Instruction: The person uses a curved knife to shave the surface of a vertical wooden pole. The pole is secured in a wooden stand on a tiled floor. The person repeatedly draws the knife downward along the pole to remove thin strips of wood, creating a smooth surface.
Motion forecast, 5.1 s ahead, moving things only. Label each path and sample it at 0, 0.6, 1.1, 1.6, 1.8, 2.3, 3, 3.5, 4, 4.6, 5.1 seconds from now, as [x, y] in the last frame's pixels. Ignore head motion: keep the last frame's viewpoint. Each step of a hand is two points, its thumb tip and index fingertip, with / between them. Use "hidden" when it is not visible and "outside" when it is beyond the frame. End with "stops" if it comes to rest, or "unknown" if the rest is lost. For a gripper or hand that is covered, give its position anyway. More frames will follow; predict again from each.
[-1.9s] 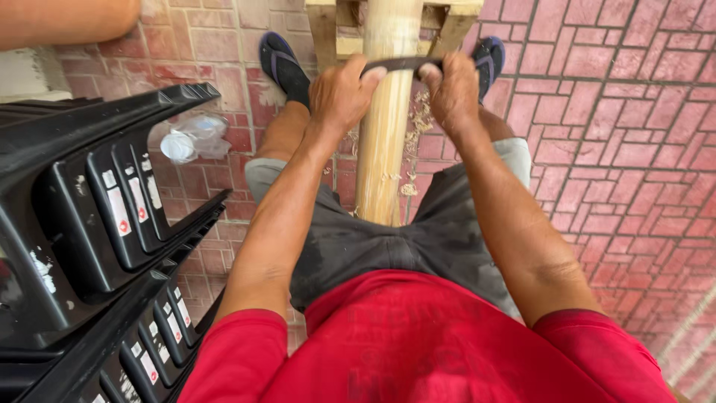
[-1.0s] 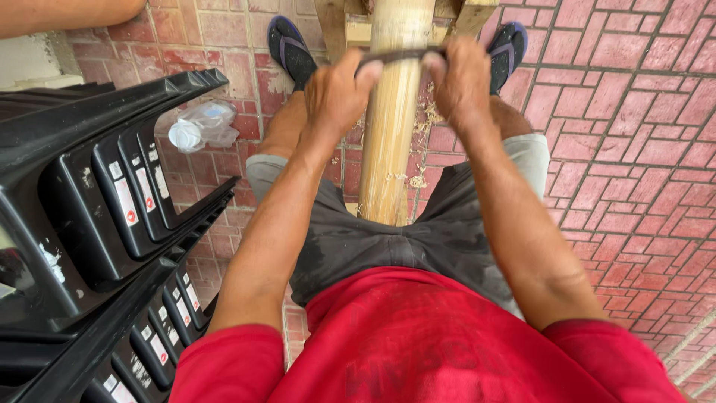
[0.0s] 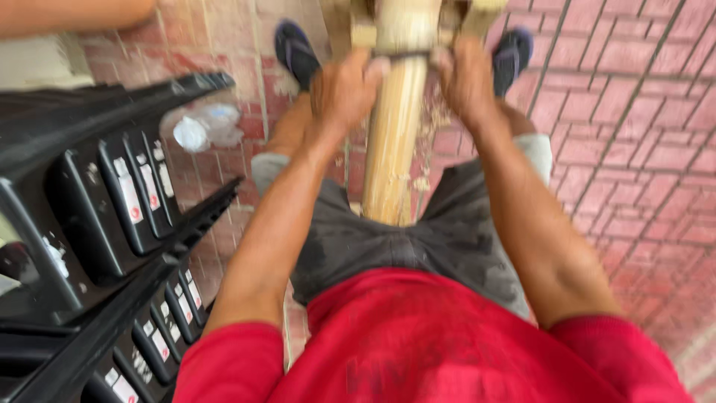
curved dark knife: [407, 53] [399, 113] [399, 104] [398, 128] [400, 103] [401, 114] [395, 136] [397, 121] [390, 173] [399, 102] [389, 134]
left hand: [381, 70]/[363, 74] [381, 106]/[365, 107] [377, 122]/[363, 123] [378, 130]/[360, 134] [375, 132]/[358, 136] [378, 129]/[363, 130] [375, 137]/[360, 139] [372, 152]/[357, 156] [372, 168]/[360, 169] [377, 131]/[363, 134] [364, 149]/[350, 154]
right hand: [432, 65]/[442, 57] [424, 98]/[435, 95] [422, 107]/[431, 104] [419, 119]/[429, 114] [420, 120]/[430, 117] [425, 112]/[436, 109] [419, 121]/[430, 118] [416, 133]/[424, 129] [412, 153]/[421, 147] [426, 117]/[435, 112] [417, 135]/[427, 128]

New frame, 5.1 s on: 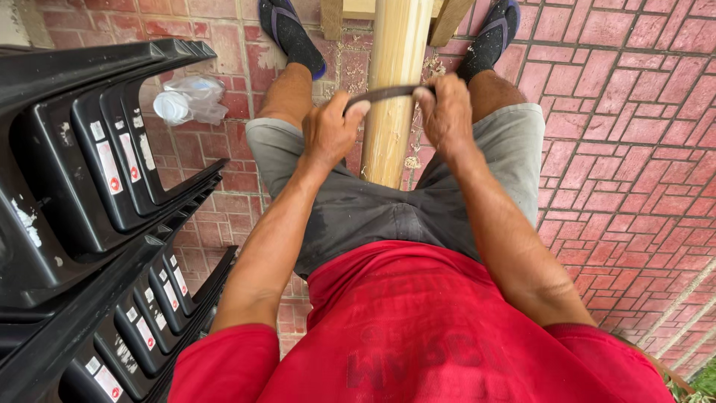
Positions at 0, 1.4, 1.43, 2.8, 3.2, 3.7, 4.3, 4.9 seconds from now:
curved dark knife: [390, 93] [407, 54] [406, 61] [394, 94] [398, 104] [397, 116] [397, 137] [393, 108]
left hand: [367, 107]/[352, 113] [382, 75]/[368, 78] [382, 76]/[368, 80] [374, 115]/[359, 119] [374, 127]/[361, 130] [373, 125]/[362, 124] [377, 127]/[363, 129] [374, 128]/[359, 130]
right hand: [419, 96]/[428, 89] [438, 61]/[451, 63] [437, 63]/[450, 66] [418, 108]/[429, 103] [420, 118]/[428, 114] [421, 118]/[428, 113] [423, 119]/[431, 117] [422, 133]/[431, 128]

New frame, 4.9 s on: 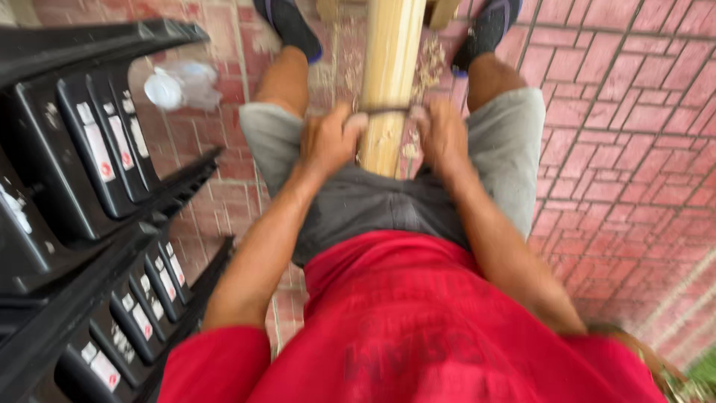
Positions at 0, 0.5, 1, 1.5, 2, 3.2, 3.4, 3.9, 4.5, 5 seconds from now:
curved dark knife: [387, 110] [386, 135] [399, 54] [402, 36] [403, 69] [391, 129] [391, 151] [395, 104] outside outside
left hand: [368, 130]/[354, 133] [366, 136]/[357, 132] [375, 65]/[362, 68] [375, 47]/[360, 51] [376, 78]/[361, 82] [368, 148]/[360, 142] [369, 149]/[360, 145] [376, 112]/[363, 112] outside outside
right hand: [417, 134]/[426, 129] [414, 136]/[427, 136] [431, 60]/[448, 62] [433, 47]/[447, 44] [430, 76]/[447, 77] [418, 140]/[429, 137] [419, 137]/[432, 132] [418, 108]/[431, 106] outside outside

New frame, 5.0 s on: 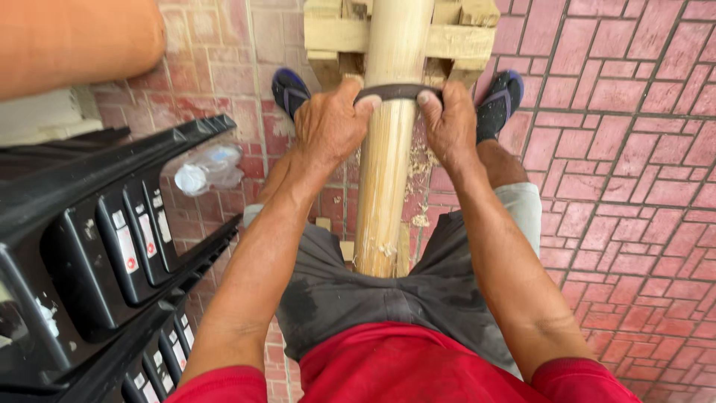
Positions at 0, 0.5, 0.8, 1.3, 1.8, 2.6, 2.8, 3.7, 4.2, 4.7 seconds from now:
curved dark knife: [397, 91] [407, 80] [405, 82] [403, 72] [393, 85] [382, 86] [384, 58] [288, 112] [298, 117] [306, 118]
left hand: [379, 79]/[360, 83] [387, 81]/[367, 83] [387, 85]/[367, 85] [382, 86]/[362, 88] [370, 86]/[351, 95] [360, 85]/[349, 93] [359, 73]/[346, 79] [283, 148]/[292, 158] [294, 147]/[301, 158] [301, 148]/[308, 158]
right hand: [424, 76]/[435, 79] [427, 83]/[428, 84] [427, 87]/[428, 89] [427, 89]/[431, 95] [424, 81]/[433, 85] [413, 75]/[433, 83] [411, 67]/[429, 76] [384, 140]/[404, 96] [422, 56]/[413, 51] [418, 61]/[404, 62]

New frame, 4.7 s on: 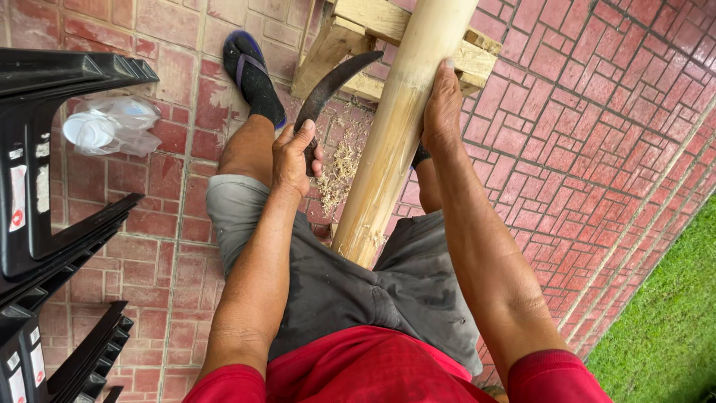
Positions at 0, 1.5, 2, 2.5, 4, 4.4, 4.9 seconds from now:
curved dark knife: [321, 92] [409, 77] [409, 79] [398, 112] [391, 124] [377, 162] [380, 157]
pale wooden pole: [395, 130] [370, 141] stops
left hand: [309, 121]/[310, 133] [387, 89]/[367, 90] [387, 84]/[370, 81] [380, 114]/[363, 116] [373, 127]/[357, 127] [366, 163]/[349, 161] [366, 153]/[351, 152]
right hand: [446, 67]/[420, 66] [434, 90]/[437, 93] [434, 91]/[443, 89] [421, 123]/[429, 120] [411, 133]/[424, 131] [398, 168]/[412, 165] [399, 157]/[414, 157]

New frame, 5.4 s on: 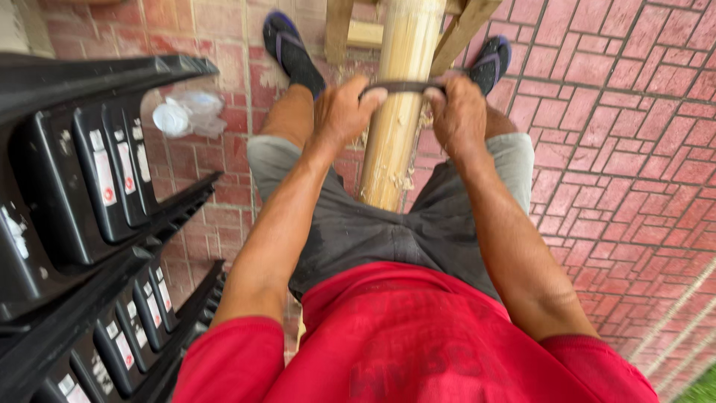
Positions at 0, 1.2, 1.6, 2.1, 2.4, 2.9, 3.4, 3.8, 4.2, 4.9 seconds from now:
curved dark knife: [404, 86] [396, 134] [394, 132] [423, 33] [396, 139] outside [414, 13] [405, 71] outside [421, 8]
left hand: [380, 102]/[366, 106] [373, 144]/[362, 143] [372, 146]/[361, 145] [400, 44]/[383, 44] [378, 142]/[367, 142] outside/[383, 1] [392, 11]/[379, 12] [387, 72]/[371, 79] outside/[386, 3] [406, 2]/[385, 12]
right hand: [424, 101]/[441, 101] [415, 144]/[427, 140] [416, 146]/[428, 144] [450, 39]/[463, 28] [419, 141]/[430, 132] [450, 4]/outside [441, 19]/[454, 1] [432, 68]/[446, 52] [456, 5]/outside [448, 5]/[454, 5]

